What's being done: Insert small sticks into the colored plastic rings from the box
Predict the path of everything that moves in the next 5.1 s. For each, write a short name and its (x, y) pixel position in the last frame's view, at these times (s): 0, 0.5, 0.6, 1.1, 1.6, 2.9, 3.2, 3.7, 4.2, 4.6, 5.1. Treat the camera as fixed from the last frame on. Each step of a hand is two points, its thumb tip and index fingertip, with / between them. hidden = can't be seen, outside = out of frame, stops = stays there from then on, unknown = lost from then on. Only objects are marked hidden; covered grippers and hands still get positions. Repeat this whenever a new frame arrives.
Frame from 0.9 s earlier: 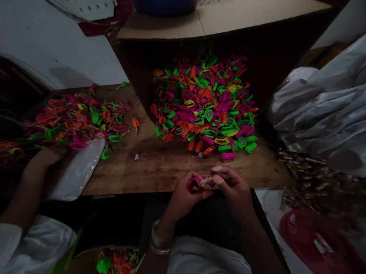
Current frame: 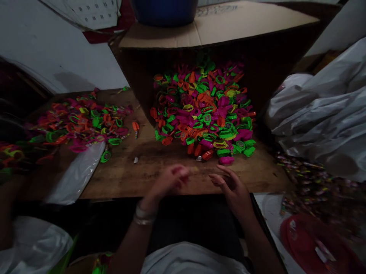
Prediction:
orange plastic ring: (166, 141) (166, 141) (167, 141) (165, 152) (177, 182) (190, 186) (190, 184) (132, 112) (139, 112) stops
green plastic ring: (158, 136) (158, 136) (158, 136) (158, 136) (158, 136) (158, 136) (158, 136) (158, 136) (160, 136) (171, 146) (190, 163)
left hand: (187, 164)/(184, 170) (162, 144)/(161, 141) (164, 143)/(164, 140) (161, 149)/(160, 147) (178, 175)/(181, 172) (203, 190)/(199, 186) (201, 185)/(198, 186) (117, 127)/(127, 128) (162, 132)/(161, 132) (160, 137)/(161, 133) (186, 162)/(189, 156)
right hand: (216, 175)/(217, 167) (229, 182)/(225, 178) (234, 183)/(229, 179) (283, 168)/(280, 168) (274, 153)/(271, 158) (210, 186)/(200, 182) (211, 185)/(198, 181) (219, 186)/(214, 177) (224, 189)/(218, 180) (223, 188)/(218, 181) (234, 183)/(229, 177)

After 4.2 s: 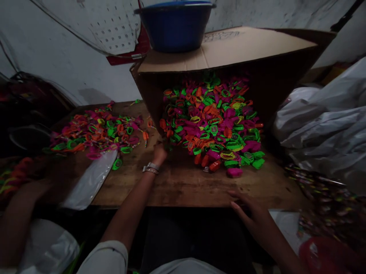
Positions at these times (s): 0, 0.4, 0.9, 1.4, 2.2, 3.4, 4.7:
green plastic ring: (169, 146) (179, 156) (198, 174) (197, 192) (188, 192) (205, 196) (203, 203)
small wrapped stick: hidden hidden hidden hidden hidden (211, 183) (214, 200)
left hand: (171, 142)/(169, 142) (169, 147)/(169, 143) (193, 173)/(197, 167) (201, 187)/(202, 179) (190, 191)/(191, 181) (201, 197)/(205, 185) (214, 211)/(209, 201)
right hand: (233, 202)/(227, 193) (232, 202)/(227, 194) (243, 197)/(238, 190) (295, 179)/(288, 177) (289, 177)/(285, 179) (212, 187)/(210, 181) (218, 197)/(213, 198)

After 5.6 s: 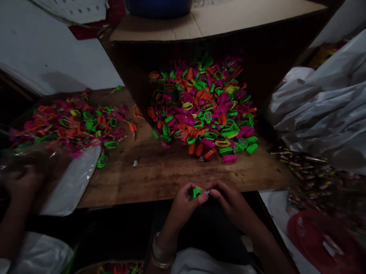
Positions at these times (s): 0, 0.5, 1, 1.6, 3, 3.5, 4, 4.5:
green plastic ring: (197, 193) (186, 196) hidden hidden hidden hidden hidden hidden
small wrapped stick: (208, 192) (194, 191) hidden hidden hidden hidden hidden hidden
pink plastic ring: (166, 145) (166, 145) (166, 145) (169, 148) (195, 186) (201, 185) (198, 185) (198, 188)
left hand: (208, 195)/(202, 195) (197, 192)/(191, 194) (130, 145)/(135, 148) (169, 147)/(170, 146) (198, 180)/(205, 177) (198, 189)/(209, 175) (212, 192)/(205, 179) (213, 187)/(207, 186)
right hand: (211, 189)/(206, 193) (198, 182)/(192, 176) (217, 188)/(213, 183) (270, 167)/(266, 163) (216, 182)/(217, 176) (221, 181)/(223, 178) (220, 182)/(223, 180) (219, 182)/(222, 183)

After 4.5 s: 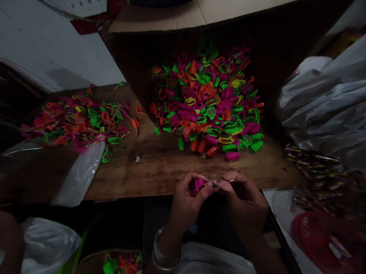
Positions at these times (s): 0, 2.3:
pink plastic ring: (198, 186) (206, 200)
small wrapped stick: (213, 184) (204, 186)
left hand: (214, 185)/(208, 184) (214, 211)/(214, 206)
right hand: (220, 180)/(223, 181) (219, 183)/(214, 181)

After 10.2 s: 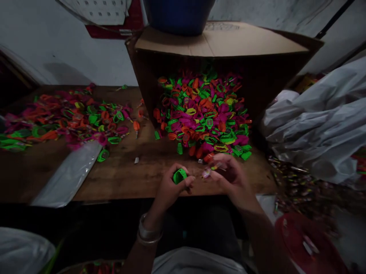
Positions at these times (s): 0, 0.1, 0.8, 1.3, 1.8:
green plastic ring: (180, 176) (180, 179) (184, 184) (183, 182) (193, 192)
small wrapped stick: (208, 172) (199, 174) (198, 179) (194, 180) (202, 184)
left hand: (195, 178)/(186, 176) (197, 183)/(187, 178) (198, 190)/(191, 183) (193, 180)/(190, 183) (199, 201)/(192, 186)
right hand: (214, 170)/(214, 161) (202, 174)/(203, 167) (202, 179)/(202, 176) (200, 181)/(197, 178) (202, 181)/(200, 176)

